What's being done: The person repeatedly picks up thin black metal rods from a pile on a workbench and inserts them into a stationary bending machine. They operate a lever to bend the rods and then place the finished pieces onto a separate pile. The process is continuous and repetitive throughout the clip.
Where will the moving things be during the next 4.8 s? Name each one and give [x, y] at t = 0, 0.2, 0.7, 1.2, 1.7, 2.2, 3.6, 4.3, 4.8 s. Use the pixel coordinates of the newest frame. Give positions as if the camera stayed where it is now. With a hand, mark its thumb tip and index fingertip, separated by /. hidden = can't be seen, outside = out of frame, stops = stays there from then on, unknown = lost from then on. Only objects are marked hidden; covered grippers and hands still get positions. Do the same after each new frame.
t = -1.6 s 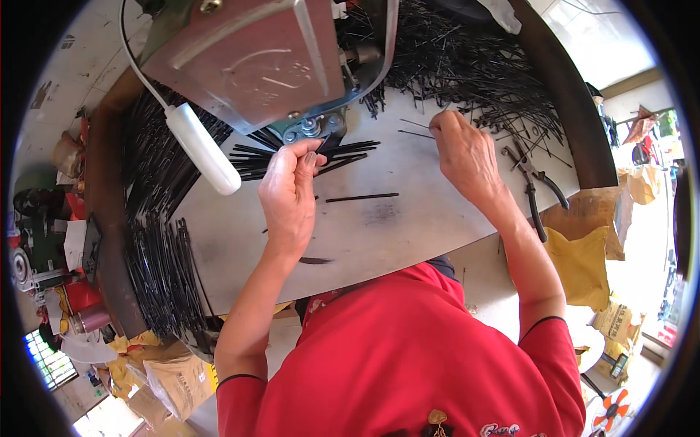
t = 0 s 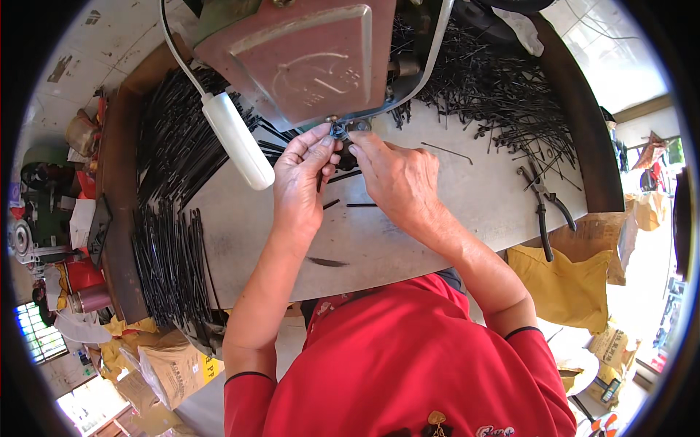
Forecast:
short black metal rod: [323, 170] [322, 171] [328, 171] [328, 173] [341, 174] [354, 176] [378, 168] [361, 162] [354, 162]
left hand: [328, 140]/[328, 130] [331, 140]/[331, 129] [330, 140]/[332, 131] [332, 143]/[330, 132] [327, 139]/[329, 133] [350, 154]/[346, 149] [287, 124]/[285, 120] [332, 145]/[329, 131] [330, 142]/[329, 131]
right hand: [370, 155]/[369, 148] [370, 157]/[367, 145] [367, 162]/[363, 150] [366, 166]/[359, 142] [358, 150]/[363, 143] [369, 166]/[364, 152] [375, 154]/[364, 159] [356, 146]/[350, 151] [351, 151]/[353, 156]

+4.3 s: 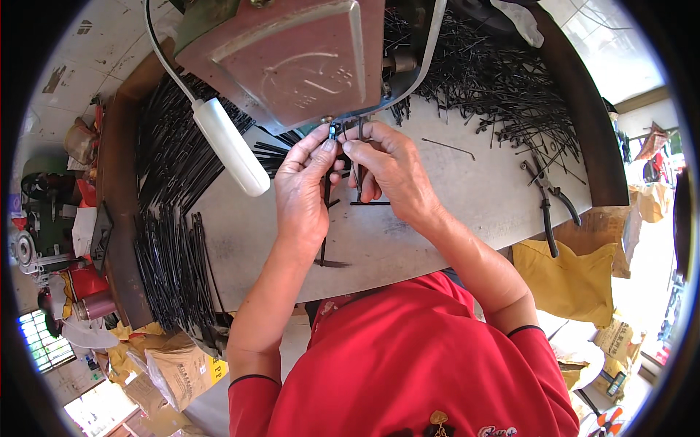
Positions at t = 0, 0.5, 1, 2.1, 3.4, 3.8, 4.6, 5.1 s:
short black metal rod: [360, 161] [353, 160] [354, 161] [356, 162] [362, 158] [364, 157] [365, 154] [378, 124]
long black metal rib: [326, 199] [318, 202] [326, 203] [331, 199] [316, 204] [335, 205] [340, 183] [273, 160]
left hand: [330, 144]/[327, 130] [328, 141]/[326, 130] [327, 141]/[327, 130] [330, 144]/[327, 129] [325, 143]/[322, 137] [330, 159]/[326, 153] [337, 196]/[330, 172] [295, 143]/[285, 141]
right hand: [354, 145]/[348, 150] [349, 150]/[352, 154] [348, 148]/[349, 152] [349, 147]/[346, 149] [350, 142]/[355, 150] [348, 140]/[353, 149] [354, 157]/[357, 159] [391, 113]/[377, 118]

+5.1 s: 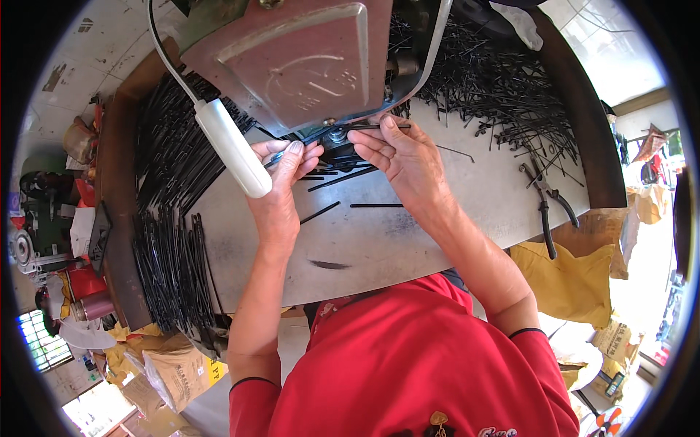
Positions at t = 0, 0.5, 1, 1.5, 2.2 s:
long black metal rib: [273, 162] [276, 162] [276, 164] [279, 160] [274, 143]

